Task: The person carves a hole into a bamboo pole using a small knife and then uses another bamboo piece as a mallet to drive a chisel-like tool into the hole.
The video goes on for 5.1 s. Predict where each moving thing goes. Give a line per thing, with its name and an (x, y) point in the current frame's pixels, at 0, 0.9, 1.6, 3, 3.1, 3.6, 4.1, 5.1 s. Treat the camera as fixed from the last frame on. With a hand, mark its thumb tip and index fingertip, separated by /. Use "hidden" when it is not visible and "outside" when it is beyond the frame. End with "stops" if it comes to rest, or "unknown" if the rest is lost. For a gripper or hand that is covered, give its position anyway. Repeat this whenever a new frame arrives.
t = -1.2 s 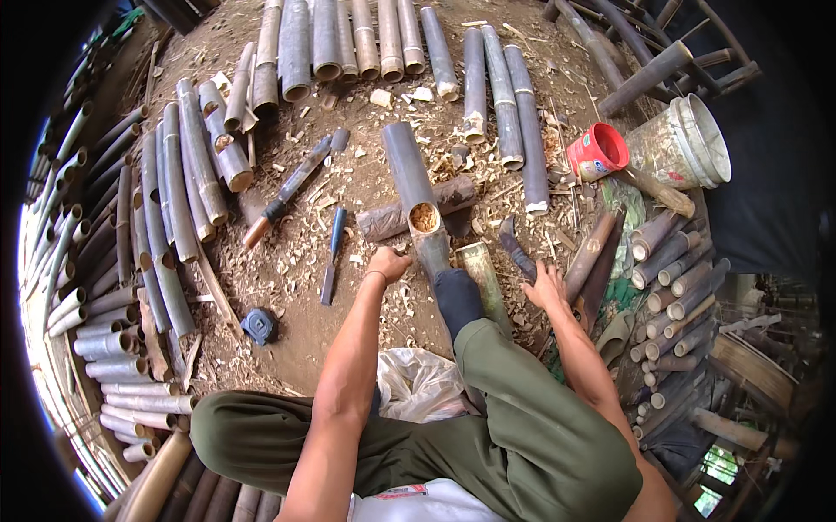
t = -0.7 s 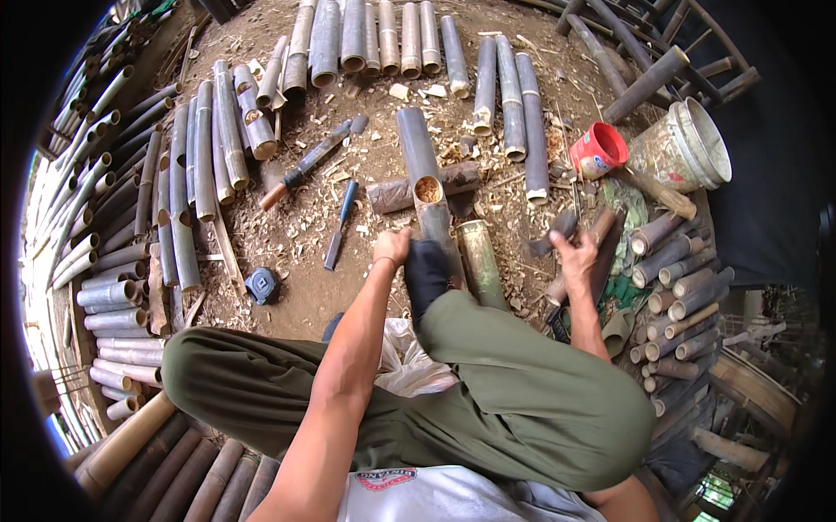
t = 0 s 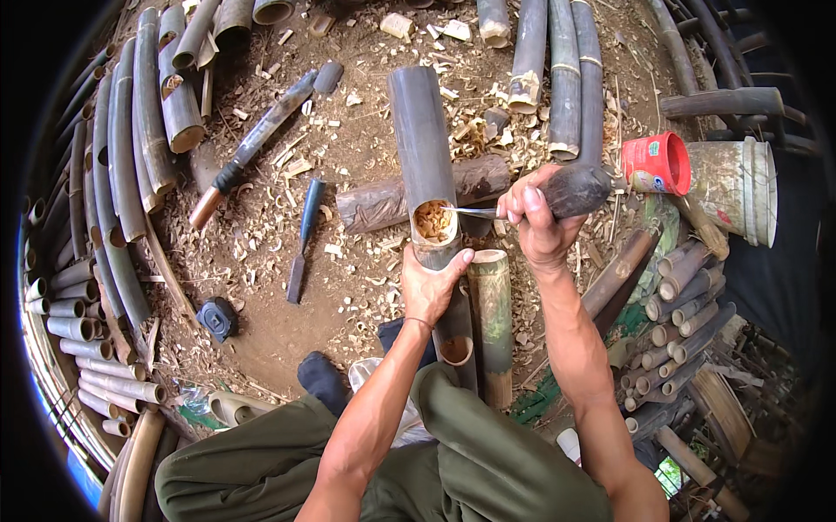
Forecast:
gray bamboo pole with carved holes: (438, 253) (439, 252) (435, 252) (446, 248) (446, 247) (446, 249) (429, 211) (422, 226)
carving knife with dark wooden handle: (538, 201) (553, 202) (484, 291) (511, 187) (510, 183) (497, 176) (538, 240) hidden
left hand: (472, 252)/(434, 239) (473, 252)/(436, 236) (465, 245)/(438, 235) (446, 240)/(424, 232) (450, 240)/(424, 229) (454, 248)/(418, 235) (456, 250)/(446, 232) (194, 323)/(173, 318)
right hand: (527, 188)/(529, 182) (564, 169)/(558, 178) (469, 337)/(465, 326) (492, 178)/(507, 155) (486, 172)/(500, 151) (473, 163)/(476, 152) (531, 261)/(561, 233) (532, 268)/(529, 214)

